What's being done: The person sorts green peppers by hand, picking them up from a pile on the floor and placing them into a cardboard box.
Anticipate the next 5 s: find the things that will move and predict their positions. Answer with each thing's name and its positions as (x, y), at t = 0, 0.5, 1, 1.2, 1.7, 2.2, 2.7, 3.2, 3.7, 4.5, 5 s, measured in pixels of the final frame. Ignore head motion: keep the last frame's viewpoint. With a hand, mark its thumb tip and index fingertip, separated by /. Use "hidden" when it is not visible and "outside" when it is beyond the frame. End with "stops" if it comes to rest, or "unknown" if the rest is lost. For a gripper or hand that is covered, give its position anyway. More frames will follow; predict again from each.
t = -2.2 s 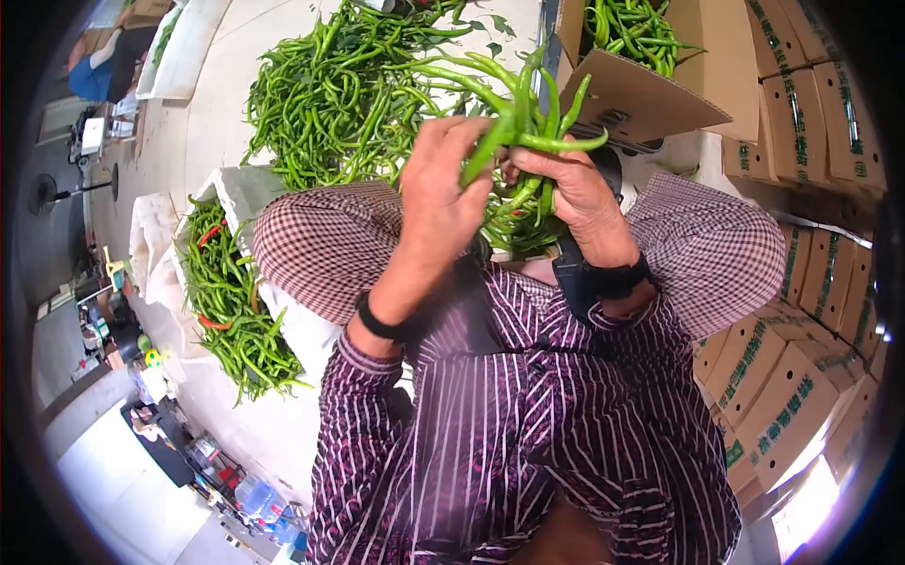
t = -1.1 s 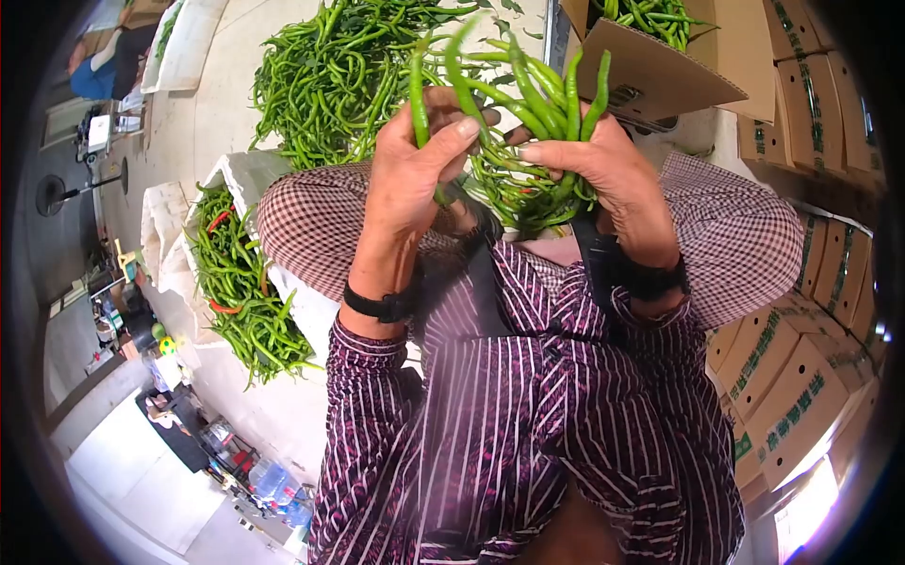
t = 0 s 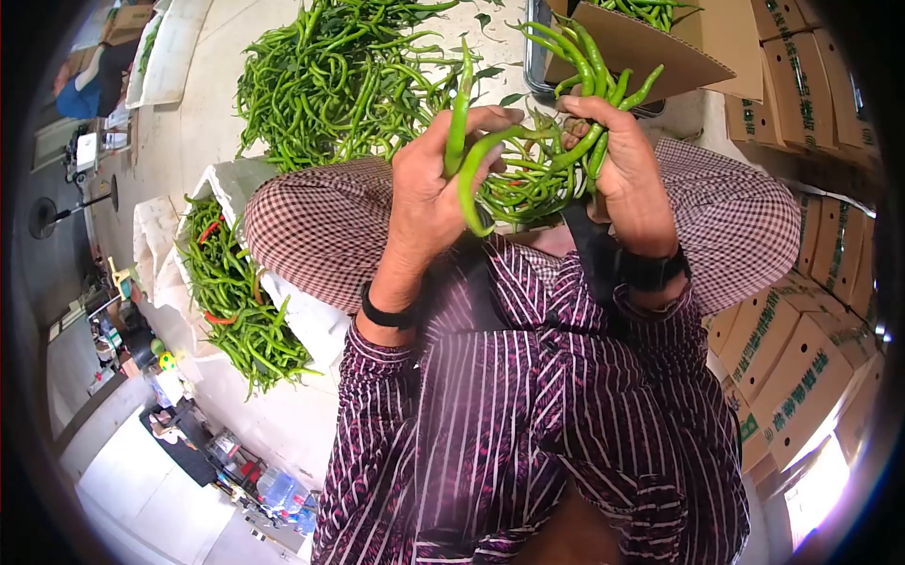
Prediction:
bunch of green peppers: (597, 93) (555, 112) (609, 101) (601, 103) (601, 105) (546, 107) (564, 115) (565, 109) (608, 100) (589, 106) (603, 108)
few long green peppers: (467, 144) (427, 122) (395, 102) (416, 101) (421, 101) (438, 104) (427, 109) (438, 112) (481, 101) (507, 109) (482, 108)
left hand: (489, 140)/(486, 111) (466, 139)/(472, 120) (429, 116)/(428, 100) (451, 120)/(444, 109) (453, 115)/(442, 112) (473, 122)/(461, 115) (454, 114)/(444, 115) (448, 103)/(460, 107) (498, 102)/(514, 89) (528, 136)/(521, 96) (513, 118)/(528, 113)
right hand: (568, 100)/(560, 97) (522, 147)/(510, 111) (568, 121)/(571, 109) (553, 125)/(556, 102) (564, 138)/(562, 123) (516, 140)/(515, 118) (531, 149)/(526, 118) (541, 139)/(531, 112) (572, 109)/(570, 83) (547, 133)/(553, 109) (582, 107)/(576, 86)

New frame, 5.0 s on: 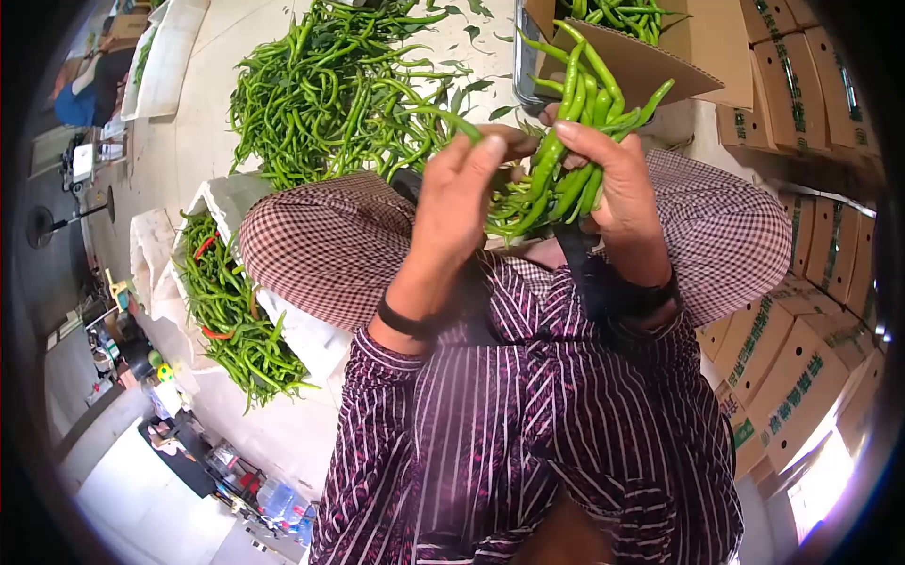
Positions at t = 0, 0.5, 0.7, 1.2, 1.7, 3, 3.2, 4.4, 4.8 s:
bunch of green peppers: (587, 127) (612, 139) (632, 133) (629, 135) (566, 156) (462, 106) (457, 119) (475, 158) (448, 141)
few long green peppers: (467, 130) (547, 135) (482, 127) hidden hidden hidden hidden hidden hidden
small handful of green peppers: hidden hidden hidden hidden hidden (636, 200) (634, 186) (599, 173) (613, 169)
left hand: (497, 141)/(512, 133) (555, 176)/(541, 131) (494, 134)/(511, 110) outside (546, 106)/(558, 111) (476, 99)/(468, 74) (469, 128)/(465, 92) (452, 123)/(458, 109) (413, 109)/(411, 103)
right hand: (566, 127)/(560, 105) (578, 144)/(570, 117) (613, 125)/(598, 101) (610, 135)/(594, 116) (548, 184)/(533, 158) (580, 176)/(567, 143) (642, 128)/(621, 116) (574, 115)/(560, 114) (617, 121)/(600, 123)

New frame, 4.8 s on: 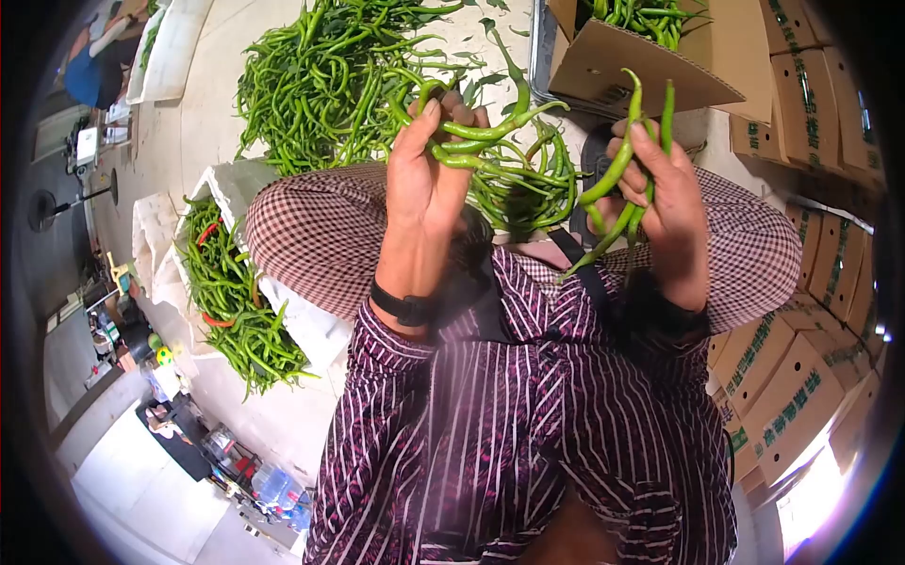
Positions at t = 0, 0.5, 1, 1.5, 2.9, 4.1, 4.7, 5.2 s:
open cardboard box: (651, 45) (651, 45) (651, 45) (651, 45) (671, 5) outside (633, 9) (640, 9)
bunch of green peppers: (467, 138) (632, 11) hidden hidden hidden hidden hidden hidden
small handful of green peppers: (633, 177) (639, 184) (651, 174) (614, 165) hidden hidden hidden hidden
left hand: (431, 104)/(429, 96) outside (610, 224)/(598, 189) (588, 206)/(578, 183) outside outside outside outside
right hand: (641, 129)/(623, 129) (661, 140)/(632, 109) (712, 126)/(635, 100) (645, 150)/(631, 131) (715, 224)/(704, 186) (742, 20)/(724, 10) (765, 15)/outside (624, 24)/outside

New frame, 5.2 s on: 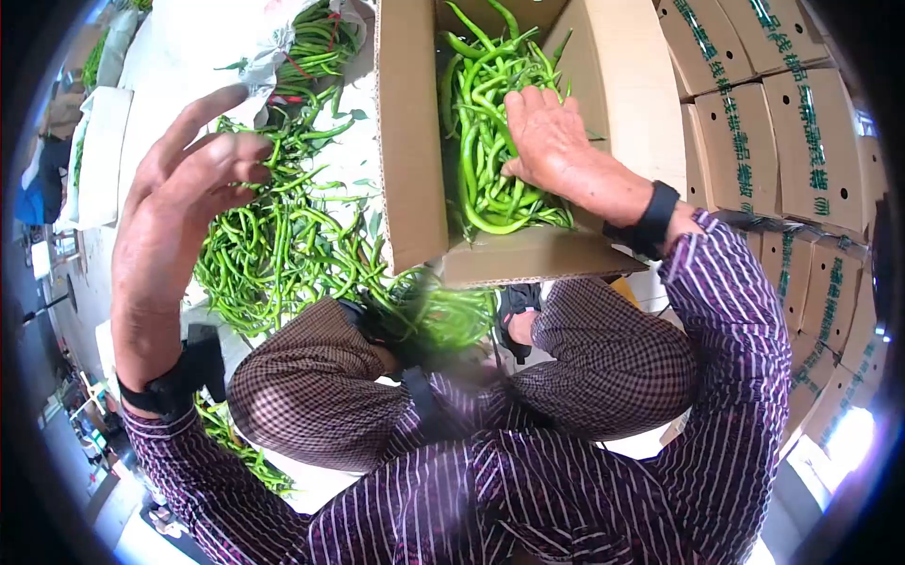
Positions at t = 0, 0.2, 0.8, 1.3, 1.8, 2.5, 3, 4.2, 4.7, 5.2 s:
bundle of green peppers: hidden hidden hidden hidden hidden hidden hidden (397, 267) (428, 257) (418, 261)
left hand: (231, 136)/(250, 100) (178, 177)/(196, 147) (260, 230)/(267, 220) (281, 258)/(287, 250) (315, 282)/(319, 276) (328, 297)/(328, 290) (313, 296)/(309, 285) (375, 282)/(372, 275) (386, 293)/(392, 278) (367, 288)/(375, 294)
right hand: (508, 160)/(521, 109) (520, 150)/(506, 72) (540, 38)/outside (535, 13)/outside (560, 108)/(537, 75) (578, 180)/(562, 173) (594, 278)/(592, 237) (400, 275)/(396, 262) (419, 265)/(418, 267) (408, 261)/(398, 255)

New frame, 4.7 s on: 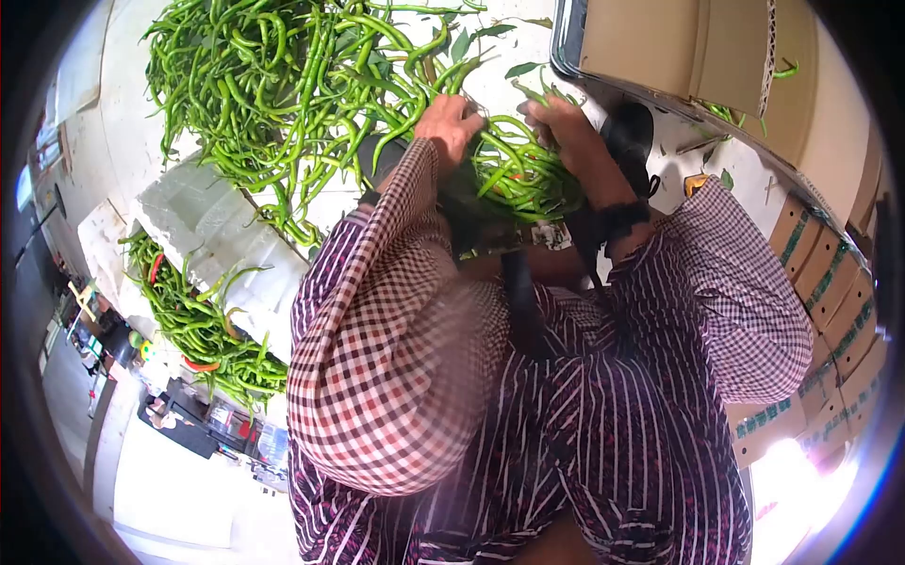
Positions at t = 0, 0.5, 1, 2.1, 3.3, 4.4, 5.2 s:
bundle of green peppers: (544, 102) (539, 102) (539, 99) (491, 83) (514, 55) (506, 77) (525, 72)
left hand: (468, 136)/(480, 118) (449, 124)/(457, 134) (469, 101)/(452, 107) (482, 118)/(473, 97) (421, 77)/(437, 79) (471, 64)/(476, 58) (440, 75)/(424, 67)
right hand: (532, 107)/(525, 111) (530, 98)/(506, 89) (510, 108)/(519, 106) (477, 93)/(465, 93) (510, 69)/(495, 69) (508, 90)/(497, 64) (507, 81)/(506, 87)

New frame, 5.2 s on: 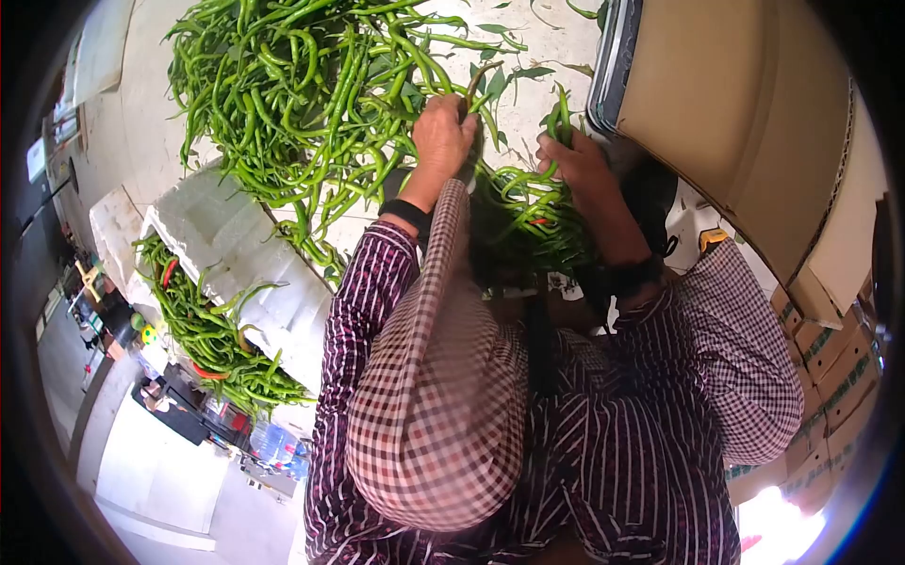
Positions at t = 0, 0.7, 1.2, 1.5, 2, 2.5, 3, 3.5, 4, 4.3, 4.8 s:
bundle of green peppers: (560, 127) (559, 135) (558, 113) (564, 110) (569, 95) (572, 112) (578, 115) (582, 114) (580, 117) (582, 114) (576, 122)
few green peppers: hidden hidden hidden hidden (418, 25) (458, 38) (457, 23) (457, 19) (482, 85) (408, 72) (450, 152)
left hand: (473, 116)/(458, 106) (483, 117)/(466, 109) (449, 67)/(430, 68) (468, 89)/(471, 95) (498, 129)/(490, 124) (439, 40)/(441, 20) (443, 52)/(450, 39) (460, 28)/(454, 9) (462, 94)/(473, 84) (439, 91)/(422, 70) (440, 174)/(431, 161)
right hand: (542, 136)/(540, 140) (527, 150)/(527, 149) (537, 117)/(531, 125) (542, 113)/(531, 111) (531, 110)/(526, 100) (553, 130)/(548, 124) (560, 123)/(556, 111) (560, 126)/(555, 116) (560, 126)/(552, 113) (562, 124)/(556, 110) (557, 131)/(549, 120)

